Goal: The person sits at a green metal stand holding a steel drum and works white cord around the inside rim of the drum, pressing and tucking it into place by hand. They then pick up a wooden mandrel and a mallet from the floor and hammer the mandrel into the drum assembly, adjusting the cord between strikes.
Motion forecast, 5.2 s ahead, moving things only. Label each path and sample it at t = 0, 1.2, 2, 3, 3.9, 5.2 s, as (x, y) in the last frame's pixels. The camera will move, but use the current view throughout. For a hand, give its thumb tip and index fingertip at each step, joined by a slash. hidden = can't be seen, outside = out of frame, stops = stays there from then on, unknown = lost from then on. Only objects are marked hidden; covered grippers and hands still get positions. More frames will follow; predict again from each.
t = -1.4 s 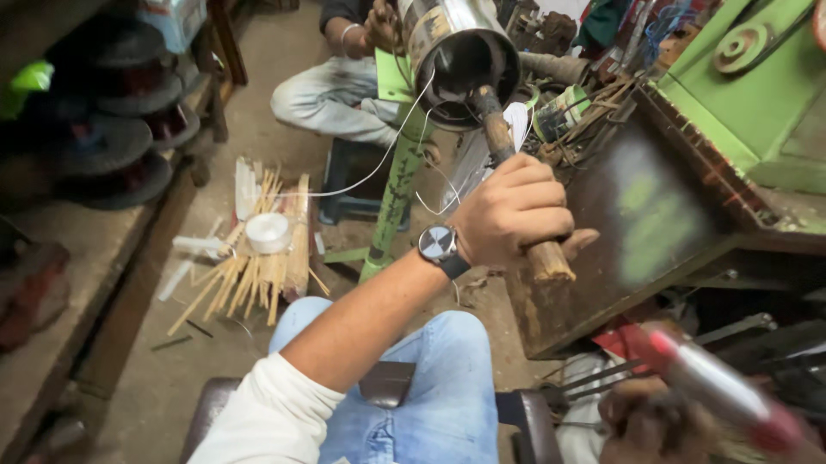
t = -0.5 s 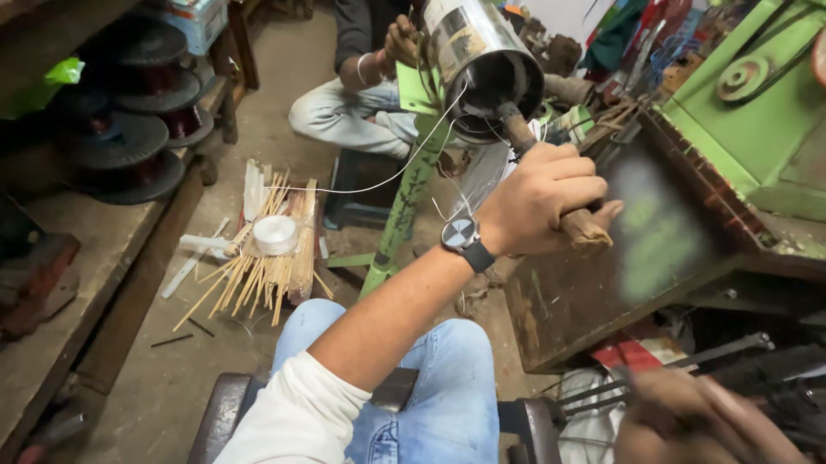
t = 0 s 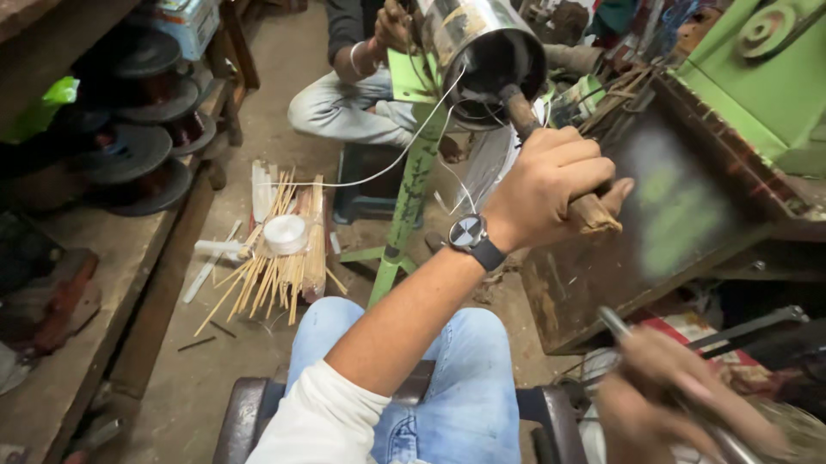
wooden mandrel: (555, 160) (551, 175) (513, 185) (514, 175) (503, 186) (495, 186)
red-tipped metal mallet: (684, 393) (780, 377) (699, 391) (639, 383) (703, 300) (682, 286)
left hand: (626, 186)/(594, 189) (640, 222)/(605, 227) (598, 235)/(558, 241) (586, 208)/(560, 214) (563, 229)/(532, 234) (561, 254)/(542, 236)
right hand: (617, 321)/(605, 310) (708, 376)/(694, 352) (654, 389)/(642, 362) (643, 364)/(640, 342) (665, 320)/(643, 300) (652, 311)/(622, 298)

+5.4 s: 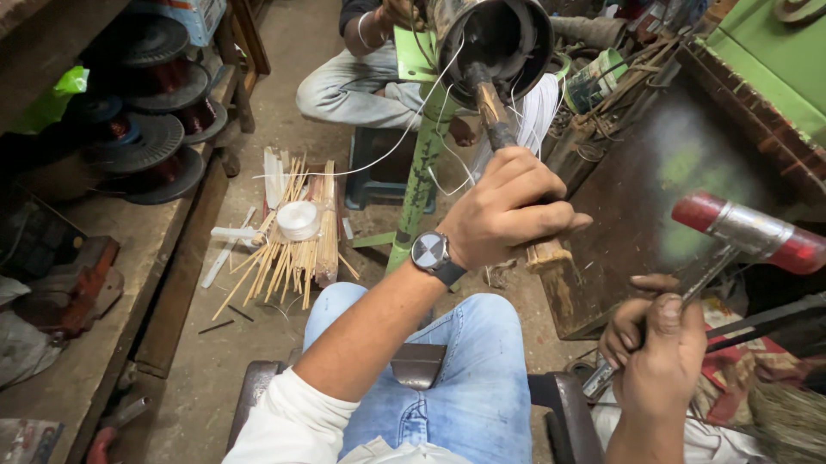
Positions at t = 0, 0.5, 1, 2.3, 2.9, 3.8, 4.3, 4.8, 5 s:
wooden mandrel: (512, 165) (507, 154) (503, 130) (515, 151) (527, 142) (524, 152) (539, 171) (535, 158) (521, 138)
red-tipped metal mallet: (707, 273) (641, 411) (529, 264) (713, 368) (707, 416) (721, 408) (773, 328) (784, 403) (786, 375)
left hand: (572, 233)/(569, 215) (578, 211)/(563, 197) (554, 183)/(539, 177) (603, 212)/(575, 184) (612, 174)/(585, 175) (586, 235)/(581, 200) (606, 262)/(615, 250) (623, 260)/(614, 239) (589, 202)/(584, 184)
right hand: (677, 303)/(644, 287) (617, 378)/(582, 344) (541, 293)/(544, 279) (656, 385)/(636, 339) (670, 348)/(662, 340) (688, 390)/(667, 349) (775, 358)/(697, 334) (814, 355)/(757, 339) (786, 350)/(745, 326)

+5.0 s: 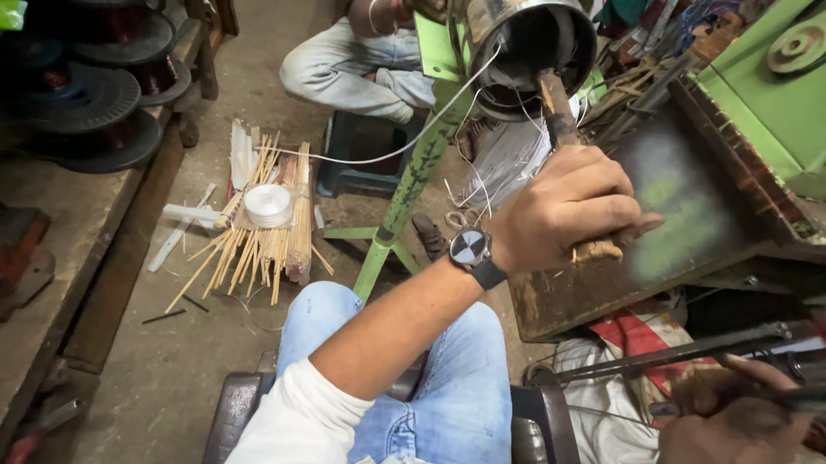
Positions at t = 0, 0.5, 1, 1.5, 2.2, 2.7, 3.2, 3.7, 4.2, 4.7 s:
wooden mandrel: (573, 162) (587, 148) (592, 162) (593, 155) (585, 150) (589, 142) (589, 171) (572, 315) (541, 321) (544, 328)
red-tipped metal mallet: (761, 402) (647, 322) (774, 419) (784, 421) (710, 420) (633, 272) (714, 328) (580, 300) (558, 301) (563, 308)
steel drum: (527, 45) (527, 45) (527, 45) (527, 45) (527, 45) (527, 45) (527, 45) (527, 45) (528, 53) (519, 67)
left hand: (643, 239)/(634, 218) (665, 187)/(637, 183) (698, 238)/(669, 203) (680, 234)/(657, 211) (658, 199)/(635, 185) (662, 184)/(639, 176) (657, 258)/(650, 240) (548, 177)/(565, 160) (481, 89)/(500, 66) (503, 122)/(485, 80)
right hand: (764, 379)/(727, 354) (633, 324)/(639, 294) (719, 382)/(757, 386) (727, 393)/(739, 390) (682, 374)/(666, 333) (614, 314)/(617, 298) (656, 329)/(638, 298) (582, 301)/(563, 306) (549, 310)/(539, 309) (550, 317)/(540, 320)

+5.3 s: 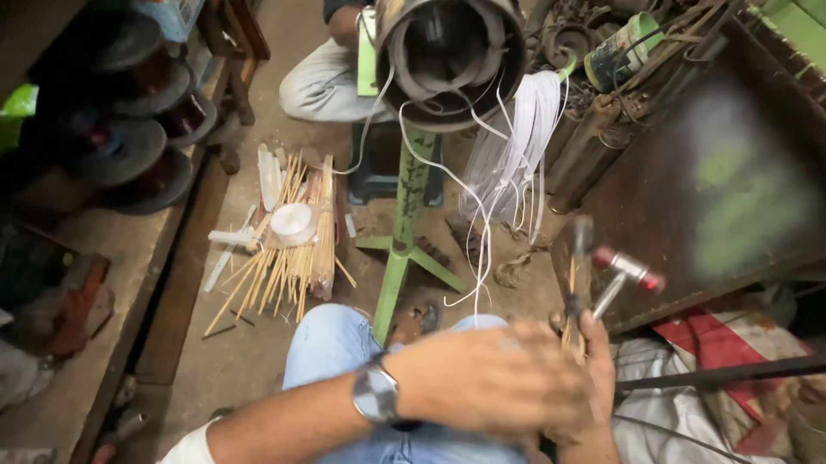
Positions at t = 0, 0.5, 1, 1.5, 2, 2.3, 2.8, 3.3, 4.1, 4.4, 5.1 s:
wooden mandrel: (577, 309) (459, 225) (433, 211) (489, 227) (458, 213) (451, 179) (498, 213) (448, 222) (492, 280) (451, 231) (422, 212)
red-tipped metal mallet: (610, 294) (714, 256) (738, 235) (759, 216) (755, 312) (737, 315) (799, 437) (741, 357) (773, 230) (801, 354) (723, 352)
left hand: (530, 395)/(575, 376) (524, 394)/(490, 386) (499, 310)/(450, 314) (543, 386)/(548, 382) (577, 306)/(523, 311) (545, 239)/(499, 254) (574, 338)/(608, 348) (538, 327)/(509, 317) (530, 431)/(546, 442) (543, 367)/(523, 359) (525, 293)/(477, 299)
right hand: (586, 311)/(557, 318) (665, 302)/(642, 247) unknown

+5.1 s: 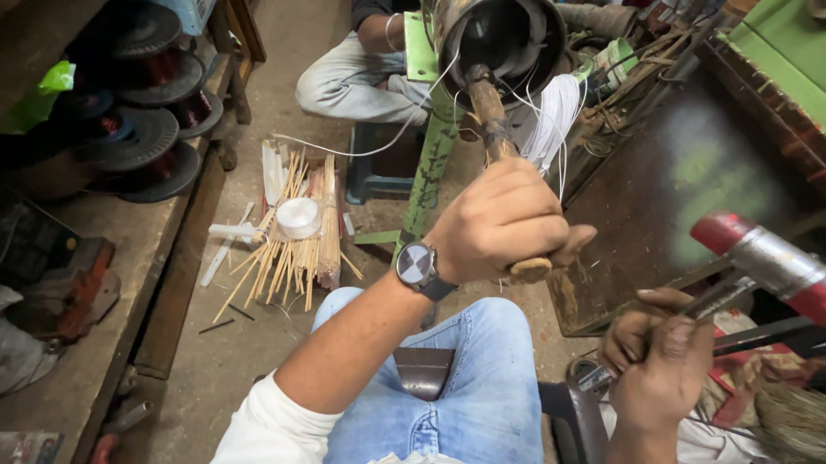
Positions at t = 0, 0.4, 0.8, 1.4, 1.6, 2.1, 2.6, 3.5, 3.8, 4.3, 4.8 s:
wooden mandrel: (503, 168) (504, 162) (509, 160) (511, 143) (512, 135) (517, 134) (522, 133) (516, 165) (533, 186) (674, 292) (606, 317)
red-tipped metal mallet: (729, 286) (635, 408) (592, 414) (615, 400) (544, 275) (622, 396) (524, 268) outside (550, 131) (704, 250) (629, 307)
left hand: (589, 231)/(551, 236) (586, 209)/(551, 217) (575, 206)/(546, 219) (580, 178)/(557, 189) (579, 177)/(553, 187) (575, 168)/(555, 180) (572, 164)/(554, 175) (583, 237)/(558, 240) (596, 262)/(582, 267) (651, 322)/(683, 305) (503, 96)/(502, 101)
right hand: (686, 323)/(651, 299) (605, 361)/(626, 329) (535, 342)/(552, 324) (537, 308)/(543, 293) (541, 300)/(543, 286) (547, 302)/(553, 281) (529, 292)/(538, 272) (802, 264)/(769, 238) (589, 146)/(591, 131) (690, 296)/(654, 267) (616, 309)/(605, 310)

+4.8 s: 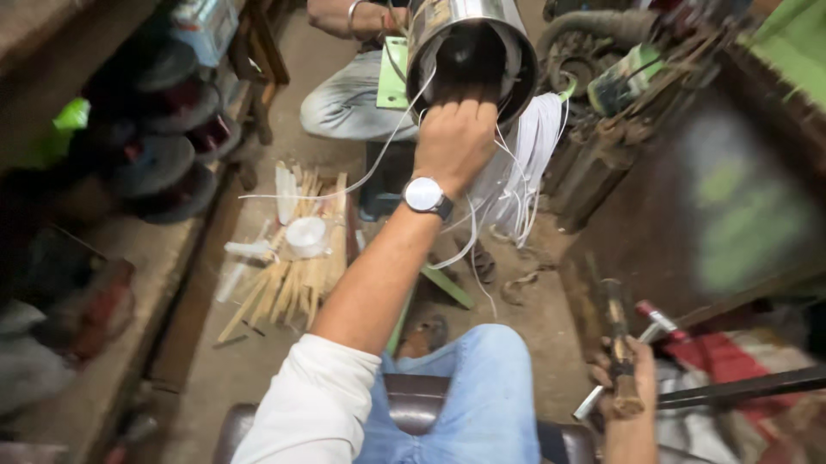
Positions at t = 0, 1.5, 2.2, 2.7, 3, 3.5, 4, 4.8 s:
wooden mandrel: (619, 348) (589, 343) (552, 321) (489, 178) (471, 169) (493, 175) (515, 217) (595, 342)
red-tipped metal mallet: (645, 338) (615, 337) (572, 302) (679, 273) outside (571, 55) (566, 143) (610, 324)
steel drum: (470, 54) (491, 47) (475, 44) stops
left hand: (483, 117)/(482, 123) (517, 26)/(504, 15) outside/(597, 412) (553, 305)/(529, 272) (531, 283)/(507, 254) (569, 307)/(558, 267) (586, 374)/(578, 332) outside
right hand: (631, 339)/(618, 340) (600, 332)/(588, 335) (569, 319)/(549, 324) (656, 309)/(632, 276) outside/(775, 146) (618, 104)/(636, 91) (556, 199)/(549, 180) (605, 314)/(591, 318)

